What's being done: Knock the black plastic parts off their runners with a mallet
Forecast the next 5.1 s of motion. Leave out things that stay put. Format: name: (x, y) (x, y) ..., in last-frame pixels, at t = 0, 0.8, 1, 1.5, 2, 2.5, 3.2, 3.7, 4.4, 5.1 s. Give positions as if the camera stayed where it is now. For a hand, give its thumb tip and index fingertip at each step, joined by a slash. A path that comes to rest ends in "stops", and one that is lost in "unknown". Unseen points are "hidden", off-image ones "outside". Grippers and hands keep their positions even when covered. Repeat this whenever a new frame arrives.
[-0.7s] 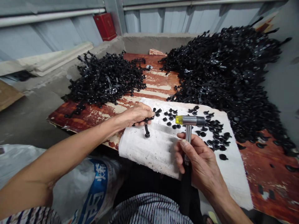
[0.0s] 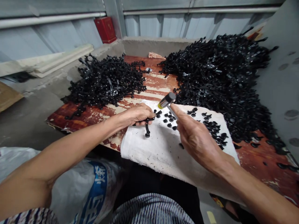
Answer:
yellow-tipped mallet: (180, 123) (182, 120) (182, 117) (187, 126) (189, 139) (191, 157) stops
black plastic runner with parts: (147, 123) (147, 124) (147, 122) (156, 119) (149, 110) (151, 109) stops
left hand: (154, 116)/(152, 119) (154, 117)/(151, 120) (155, 118)/(151, 122) (157, 112)/(150, 107) (154, 109)/(150, 111) (153, 107)/(149, 109) (154, 108)/(150, 109) (154, 109)/(150, 108) stops
right hand: (177, 125)/(169, 106) (177, 124)/(165, 110) (175, 116)/(168, 111) (168, 113)/(175, 115) (176, 120)/(178, 123) (184, 146)/(181, 146) (184, 147)/(180, 147) (183, 148)/(179, 148) stops

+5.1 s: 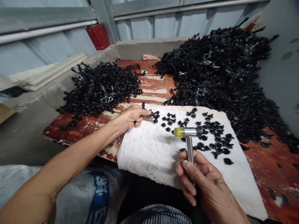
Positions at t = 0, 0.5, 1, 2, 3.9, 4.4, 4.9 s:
yellow-tipped mallet: (192, 166) (191, 165) (185, 126) (174, 120) hidden hidden hidden
black plastic runner with parts: (148, 114) (149, 113) (149, 113) (147, 113) (70, 137) hidden hidden
left hand: (151, 114)/(148, 113) (151, 113)/(148, 113) (152, 115)/(149, 113) (151, 114)/(148, 115) (81, 135)/(79, 145) outside (71, 99)/(60, 101)
right hand: (182, 159)/(178, 157) (182, 158)/(178, 155) (183, 128)/(174, 108) (181, 122)/(167, 107) unknown

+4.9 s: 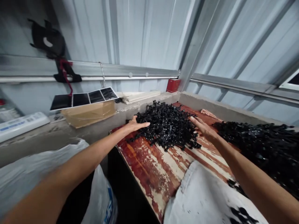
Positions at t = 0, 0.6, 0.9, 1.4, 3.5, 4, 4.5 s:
bunch of black plastic parts: (166, 124) (162, 127) (165, 126) (167, 126) (172, 125) (179, 116) (179, 94)
left hand: (149, 122)/(136, 116) (154, 127)/(138, 117) (163, 124)/(149, 116) (163, 126)/(148, 116) (175, 113)/(158, 102) (186, 99)/(163, 88) (168, 65)/(148, 61)
right hand: (191, 117)/(190, 116) (168, 120)/(174, 117) (164, 119)/(170, 116) (166, 121)/(171, 117) (178, 112)/(179, 103) unknown

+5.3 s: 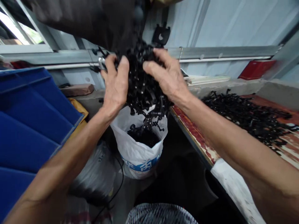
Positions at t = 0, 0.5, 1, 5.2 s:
bunch of black plastic parts: (176, 111) (144, 126) (142, 130) (147, 136)

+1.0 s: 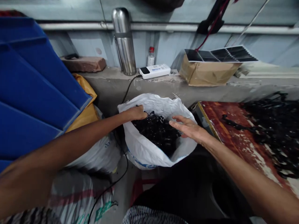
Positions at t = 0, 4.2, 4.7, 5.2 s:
bunch of black plastic parts: (158, 131) (161, 138) (163, 140) (163, 140)
bunch of black plastic parts: (276, 134) (276, 134) (276, 134) (261, 134)
right hand: (169, 121)/(171, 117) (173, 187)/(168, 184) outside unknown

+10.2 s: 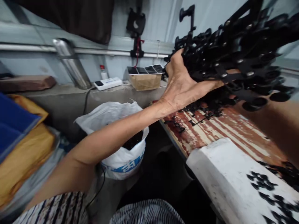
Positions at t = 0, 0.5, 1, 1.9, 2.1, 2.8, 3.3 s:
bunch of black plastic parts: (229, 62) (123, 122) (124, 138) hidden hidden hidden hidden
small bunch of black plastic parts: (201, 111) (201, 111) (201, 111) (198, 99) (198, 98) (200, 103) (196, 102)
left hand: (222, 76)/(189, 46) (118, 127)/(109, 117) unknown

